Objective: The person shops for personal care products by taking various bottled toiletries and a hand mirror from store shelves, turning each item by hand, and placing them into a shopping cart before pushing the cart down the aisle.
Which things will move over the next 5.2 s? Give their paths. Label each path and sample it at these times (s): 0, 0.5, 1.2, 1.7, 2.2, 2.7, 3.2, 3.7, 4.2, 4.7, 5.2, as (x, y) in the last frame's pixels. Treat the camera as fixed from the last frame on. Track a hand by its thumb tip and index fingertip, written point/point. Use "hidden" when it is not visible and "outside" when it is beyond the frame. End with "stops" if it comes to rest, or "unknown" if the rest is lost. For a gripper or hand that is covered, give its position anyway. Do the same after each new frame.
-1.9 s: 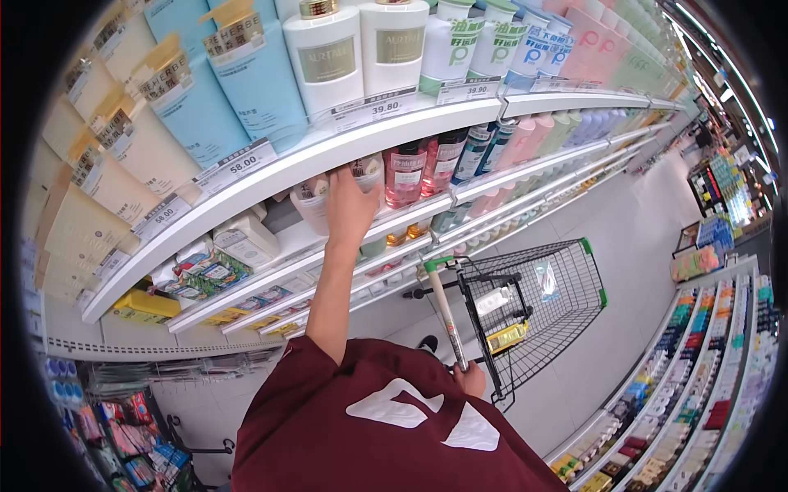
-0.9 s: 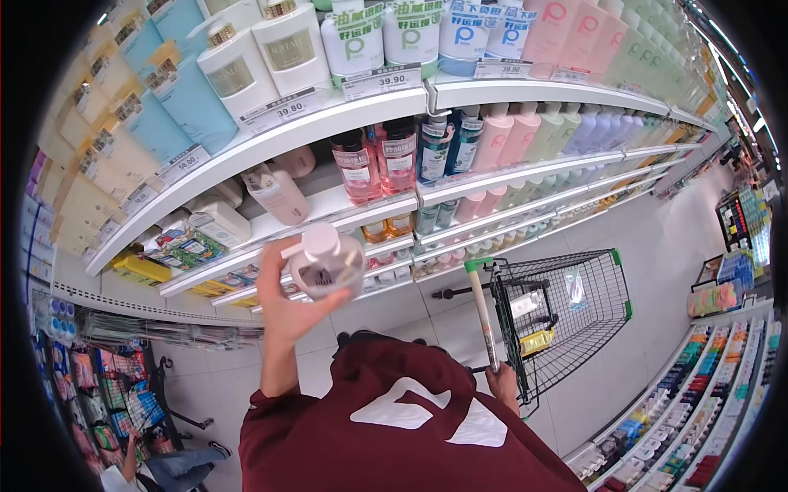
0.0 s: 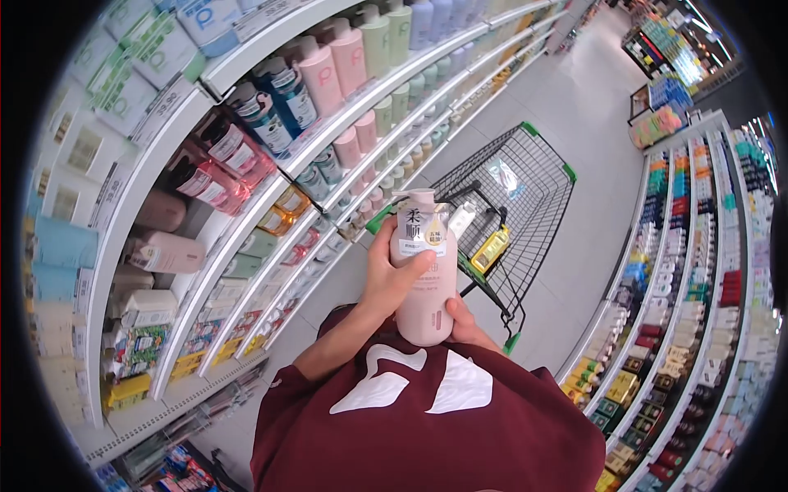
pale pink pump bottle with neck tag: (425, 271) (438, 282) (438, 282) (439, 282) (440, 284) (440, 286) (437, 286) (437, 288) (436, 288) (438, 287) (425, 264)
left hand: (432, 254)/(417, 223) (450, 248)/(443, 232) (458, 257)/(445, 229) (457, 257)/(446, 233) (438, 250)/(441, 236) (410, 243)/(424, 234) (435, 258)/(429, 232) (430, 255)/(428, 242) (421, 249)/(425, 243) (414, 250)/(422, 235) (420, 277)/(438, 249)
right hand: (452, 303)/(417, 275) (458, 310)/(427, 283) (453, 312)/(427, 282) (449, 312)/(438, 278) (455, 313)/(430, 283) (469, 307)/(416, 297) (463, 309)/(414, 296) (460, 312)/(413, 297) (462, 311)/(412, 300) (464, 311)/(415, 298) (445, 336)/(458, 286)

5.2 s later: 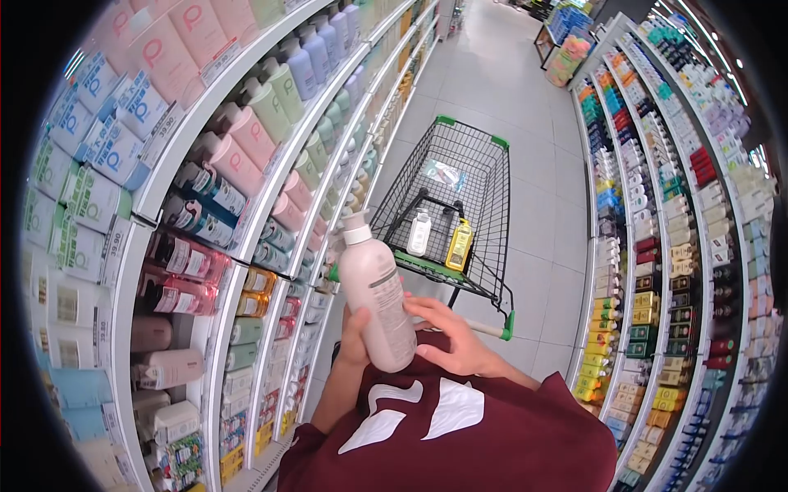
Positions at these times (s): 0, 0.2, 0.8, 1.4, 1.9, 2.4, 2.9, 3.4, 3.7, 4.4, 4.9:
pale pink pump bottle with neck tag: (376, 295) (370, 300) (364, 299) (408, 271) (448, 237) (457, 224) (443, 230) (422, 225) stops
left hand: (373, 309)/(384, 276) (326, 298)/(394, 278) (339, 279)/(410, 294) (392, 301)/(395, 249) (439, 252)/(431, 235) (433, 255)/(427, 244) (431, 272)/(422, 271) (430, 274)/(421, 270) (430, 273)/(421, 269) (431, 272)/(421, 272) (425, 252)/(419, 251)
right hand: (421, 350)/(411, 302) (413, 340)/(410, 313) (382, 343)/(410, 302) (409, 310)/(427, 282) (437, 261)/(448, 247) (449, 231)/(455, 234) (433, 238)/(450, 237) (417, 236)/(434, 228) (418, 238)/(429, 229) (427, 244)/(430, 247) (458, 266)/(453, 263)

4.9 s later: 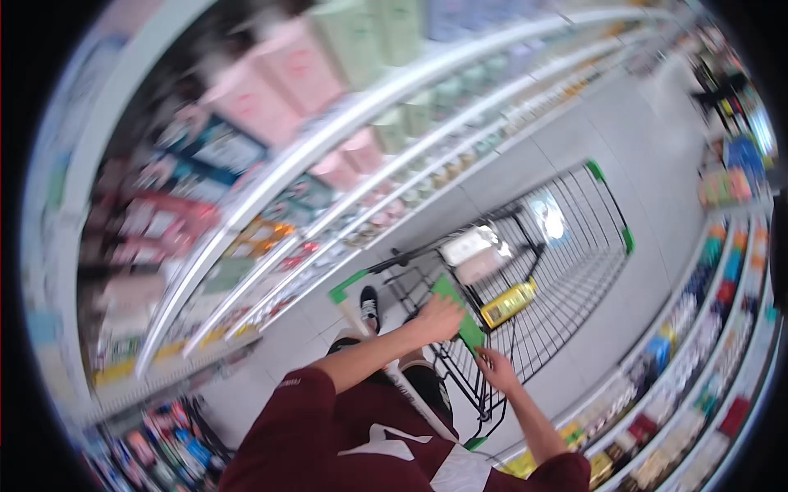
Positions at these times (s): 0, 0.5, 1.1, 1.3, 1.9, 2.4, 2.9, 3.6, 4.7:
clear pink bottle with black pump: (154, 236) (154, 236) (154, 236) (154, 236) (154, 236) (148, 240) (137, 342) (268, 427) (273, 430)
wire shopping cart with green trim: (511, 283) (501, 285) (486, 303) (459, 321) (473, 305) (478, 314) (469, 311) (469, 336) (442, 381)
left hand: (457, 327)/(453, 318) (414, 346)/(422, 327) (401, 348)/(410, 335) (321, 353)/(330, 345) (152, 277)/(127, 259) (157, 261)/(141, 233) (149, 333)/(115, 336) (249, 429)/(262, 403) (249, 431)/(268, 402)
right hand: (477, 362)/(477, 351) (451, 408)/(479, 390) (444, 408)/(467, 395) (440, 409)/(460, 396) (408, 349)/(426, 341) (407, 353)/(416, 346) (405, 354)/(412, 349) (409, 378)/(419, 369) (281, 460)/(297, 414)

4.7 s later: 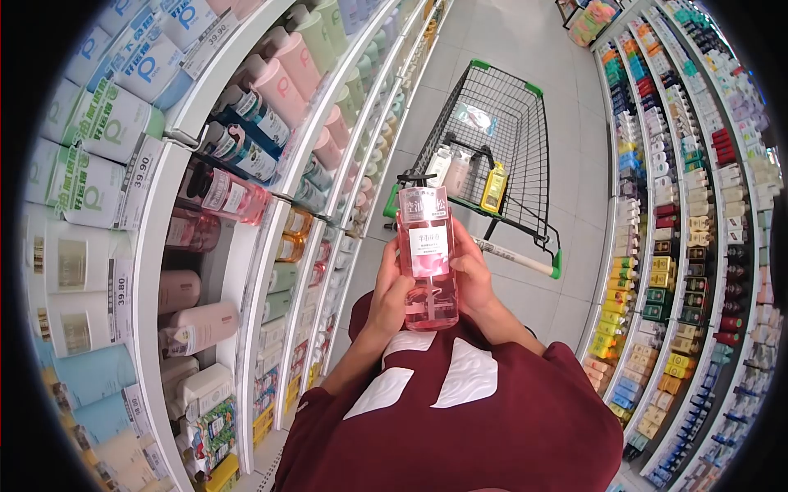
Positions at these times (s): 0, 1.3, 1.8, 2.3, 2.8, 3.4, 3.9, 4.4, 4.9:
clear pink bottle with black pump: (427, 256) (435, 253) (425, 240) (460, 248) (457, 253) (458, 252) (456, 244) (449, 257) (429, 227)
left hand: (411, 275)/(408, 233) (420, 273)/(417, 229) (418, 267)/(400, 219) (415, 284)/(430, 270) (407, 296)/(414, 302) (409, 289)/(416, 292) (444, 287)/(417, 237) (435, 287)/(463, 267) (444, 254)/(432, 226)
right hand: (453, 267)/(434, 211) (457, 260)/(444, 210) (448, 260)/(455, 212) (495, 244)/(445, 225) (494, 251)/(437, 230) (494, 251)/(438, 232) (485, 267)/(465, 213) (473, 256)/(477, 209) (447, 240)/(448, 205)

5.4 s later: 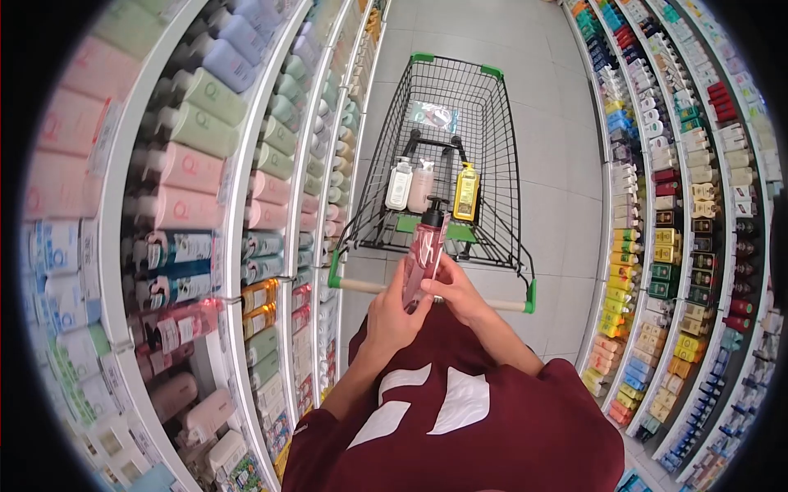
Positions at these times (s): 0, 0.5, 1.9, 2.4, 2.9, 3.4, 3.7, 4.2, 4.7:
clear pink bottle with black pump: (425, 255) (452, 172) (441, 160) stops
wire shopping cart with green trim: (441, 172) (443, 163) (441, 152) (434, 152) (441, 146) (449, 139) (450, 133) (440, 116) (420, 92)
left hand: (429, 296)/(403, 258) (433, 221)/(428, 213) (423, 229)/(423, 223) (426, 216)/(421, 216) (420, 202)/(416, 205) (416, 211)/(413, 196) (408, 199)/(408, 185) (395, 169)/(397, 159) (397, 150)/(395, 141)
right hand: (422, 284)/(417, 251) (452, 169)/(446, 176) (448, 198)/(446, 193) (487, 219)/(483, 215) (502, 260)/(503, 233) (503, 244)/(507, 218) (499, 235)/(502, 212) (489, 212)/(492, 194) (442, 144)/(435, 131)

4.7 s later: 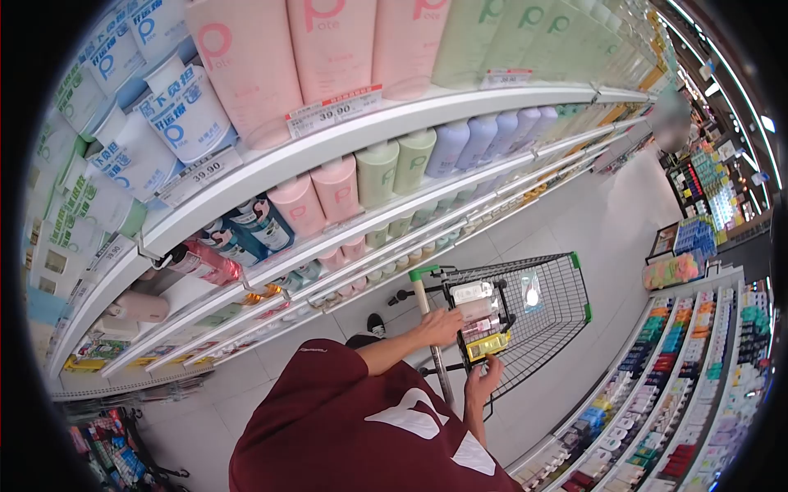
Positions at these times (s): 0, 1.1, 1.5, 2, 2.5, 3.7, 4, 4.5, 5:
pink Pote bottle with white pump: (336, 187) (333, 199) (337, 193) (383, 276) (428, 293) (446, 295) stops
wire shopping cart with green trim: (507, 320) (529, 297) stops
left hand: (452, 334)/(458, 326) (387, 298)/(392, 293) (359, 273)/(362, 260) (387, 304)/(375, 240) (423, 288)/(432, 272) (441, 285)/(450, 272) (442, 288)/(452, 276) (448, 296)/(448, 278) (448, 295)/(446, 276)
right hand: (480, 369)/(486, 357) (327, 168)/(339, 161) (335, 190)/(341, 158) (387, 276)/(416, 198) (456, 256)/(458, 232) (496, 264)/(458, 248) (497, 264)/(463, 248) (496, 262)/(460, 246) (494, 260)/(457, 244)

